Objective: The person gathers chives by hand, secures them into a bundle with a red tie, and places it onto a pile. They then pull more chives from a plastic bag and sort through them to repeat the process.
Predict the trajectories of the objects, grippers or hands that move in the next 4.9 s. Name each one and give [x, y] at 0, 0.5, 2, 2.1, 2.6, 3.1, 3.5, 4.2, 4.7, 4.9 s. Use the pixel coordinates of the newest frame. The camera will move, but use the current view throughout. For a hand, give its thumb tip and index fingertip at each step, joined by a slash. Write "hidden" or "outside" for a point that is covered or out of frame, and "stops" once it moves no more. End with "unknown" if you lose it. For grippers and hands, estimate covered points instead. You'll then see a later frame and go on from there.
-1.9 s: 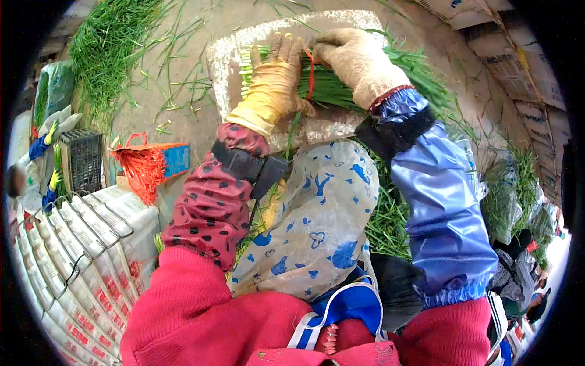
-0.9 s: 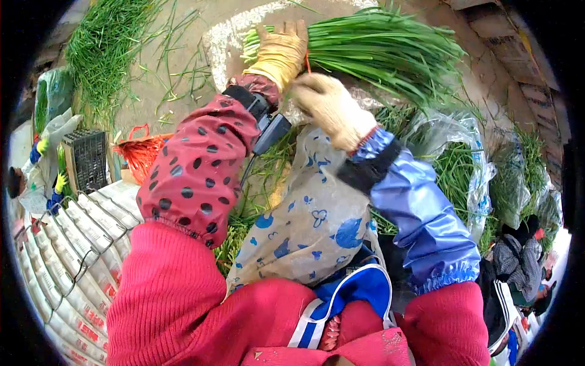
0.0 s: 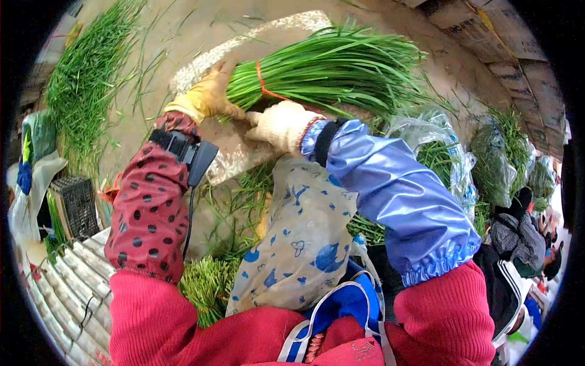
tied bundle of chives: [320, 70] [317, 72] outside outside outside outside [408, 348] [417, 353] hidden hidden
red plastic tie: [263, 89] [268, 96] hidden hidden outside outside hidden hidden hidden hidden
loose bunch of chives: hidden hidden hidden hidden hidden hidden hidden hidden [445, 225] [434, 220]
clear plastic bag with blue print: [434, 151] [434, 151] [434, 151] [434, 151] [434, 151] [434, 151] [434, 151] [434, 151] [406, 164] [401, 167]
left hand: [237, 116]/[235, 57] [241, 118]/[236, 56] [474, 331]/[498, 316] [455, 356]/[479, 345] [416, 335]/[445, 338] [389, 295]/[419, 288] [384, 306]/[407, 287] [382, 255]/[402, 236] [433, 252]/[442, 250] [432, 237]/[441, 232]
right hand: [266, 145]/[257, 134] [381, 203]/[375, 196] outside outside outside outside [400, 356]/[411, 350] [419, 337]/[428, 331] [447, 240]/[445, 236] [445, 242]/[443, 239]

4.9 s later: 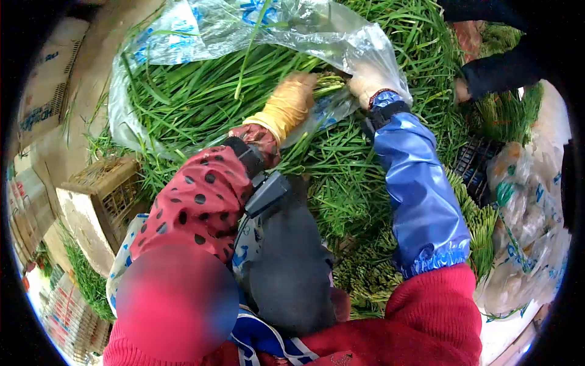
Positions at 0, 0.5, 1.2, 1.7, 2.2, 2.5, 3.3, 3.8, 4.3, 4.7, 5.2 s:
loose bunch of chives: [270, 90] [277, 92] [265, 69] [261, 71] [271, 74] [283, 78] [219, 80] [221, 101] hidden [107, 356] [130, 354]
clear plastic bag with blue print: [261, 59] [275, 66] [291, 73] [259, 79] [267, 71] [268, 69] [256, 73] stops
left hand: [309, 101]/[316, 76] [306, 109]/[298, 85] [265, 73]/[263, 59] [263, 69]/[260, 59] [272, 77]/[270, 59] [289, 124]/[280, 66] [240, 96]/[209, 59] [202, 178]/[164, 136] [212, 340]/[196, 303] outside outside
right hand: [355, 72]/[352, 70] [349, 87]/[338, 70] [381, 60]/[383, 39] [327, 122]/[334, 97] [322, 95]/[334, 61] [319, 85]/[314, 69] [225, 128]/[266, 28] [198, 100]/[207, 75] unknown

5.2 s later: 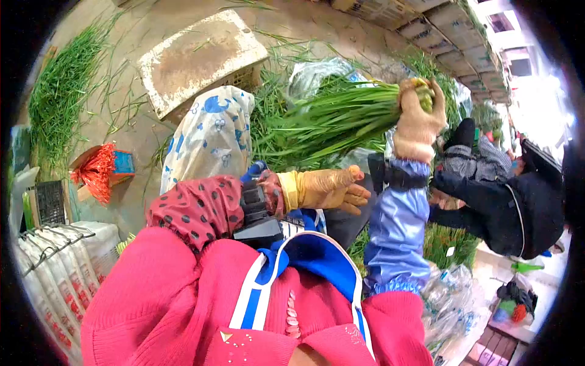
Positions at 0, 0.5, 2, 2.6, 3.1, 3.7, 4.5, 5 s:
loose bunch of chives: [347, 114] [308, 111] [207, 5] outside [287, 55] [319, 89] [284, 160] [273, 155]
left hand: [351, 163]/[372, 177] [308, 96]/[325, 101] [209, 14]/outside [209, 40]/[208, 25] [242, 41]/[297, 48] [297, 138]/[300, 130] [240, 214]/[246, 201] [225, 203]/[237, 178]
right hand: [407, 81]/[424, 78] [316, 169]/[332, 155] outside outside [304, 55]/[297, 41] [308, 140]/[316, 112] [360, 145]/[362, 142] [315, 151]/[328, 132]

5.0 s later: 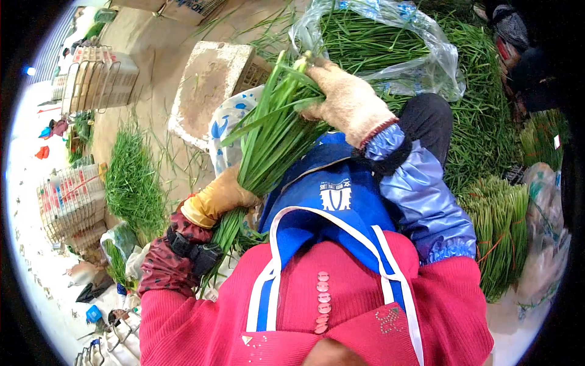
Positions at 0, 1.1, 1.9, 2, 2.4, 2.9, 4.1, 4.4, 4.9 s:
loose bunch of chives: [272, 137] [273, 137] [262, 148] [268, 147] [269, 150] [257, 151] [235, 155] stops
left hand: [261, 200]/[266, 173] [235, 184]/[243, 147] [230, 169]/[252, 138] [226, 169]/[248, 138] [220, 167]/[248, 141] [208, 169]/[233, 142] [188, 173]/[205, 151] [185, 170]/[201, 148] [184, 171]/[196, 150]
right hand: [307, 106]/[308, 77] [339, 110]/[349, 104] [314, 112]/[309, 107] [355, 81]/[349, 85] [308, 131]/[317, 109] [347, 99]/[349, 92] [347, 132]/[354, 118] [284, 104]/[277, 96] [310, 90]/[307, 85]

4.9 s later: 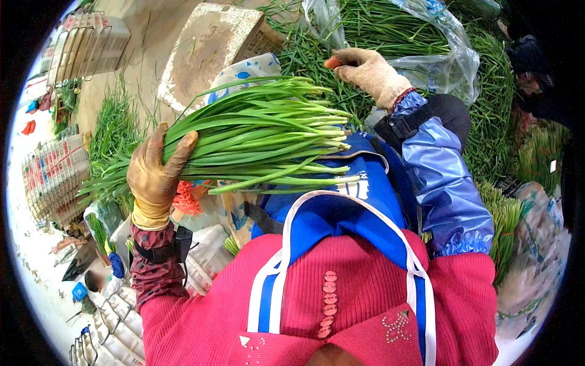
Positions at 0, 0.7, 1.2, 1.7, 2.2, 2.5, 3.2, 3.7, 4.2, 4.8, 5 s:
loose bunch of chives: [238, 137] [217, 126] [241, 94] [236, 75] [236, 81] [242, 87] [260, 91] [254, 91] [245, 77] [229, 76] [228, 73]
left hand: [176, 153]/[193, 130] [170, 139]/[193, 109] [184, 136]/[192, 106] [216, 154]/[216, 136] [223, 159]/[224, 135] [225, 159]/[228, 132] [219, 164]/[230, 122] [215, 158]/[222, 120] [215, 148]/[219, 144] [216, 154]/[227, 136] [214, 153]/[226, 137]
right hand: [335, 69]/[330, 62] [338, 77]/[336, 69] [331, 5]/[319, 5] [326, 51]/[315, 8] [334, 47]/[326, 29] [304, 52]/[296, 25] outside [294, 1]/outside [366, 2]/outside [317, 15]/[314, 5] [277, 28]/[267, 11]

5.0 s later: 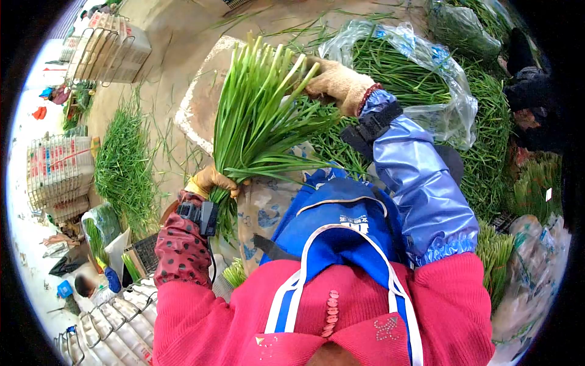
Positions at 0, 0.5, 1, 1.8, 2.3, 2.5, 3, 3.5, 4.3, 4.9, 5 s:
loose bunch of chives: [253, 119] [256, 119] [264, 119] [260, 124] [256, 129] [252, 125] [253, 126] [253, 122] [323, 149] [365, 194] [354, 185]
left hand: [234, 192]/[246, 179] [235, 193]/[248, 177] [236, 190]/[250, 175] [230, 193]/[244, 178] [232, 190]/[243, 179] [232, 190]/[243, 178] [231, 190]/[243, 179] [232, 189]/[244, 180] [259, 203]/[279, 166] [311, 229]/[339, 195] [309, 219]/[336, 196]
right hand: [303, 88]/[295, 67] [284, 96]/[278, 74] [316, 95]/[312, 86] [333, 121]/[332, 108] [333, 169]/[328, 152] [318, 141]/[318, 139] [351, 124]/[349, 107] [357, 133]/[348, 126] [349, 84]/[317, 84] [372, 117]/[350, 114] [393, 130]/[386, 119]

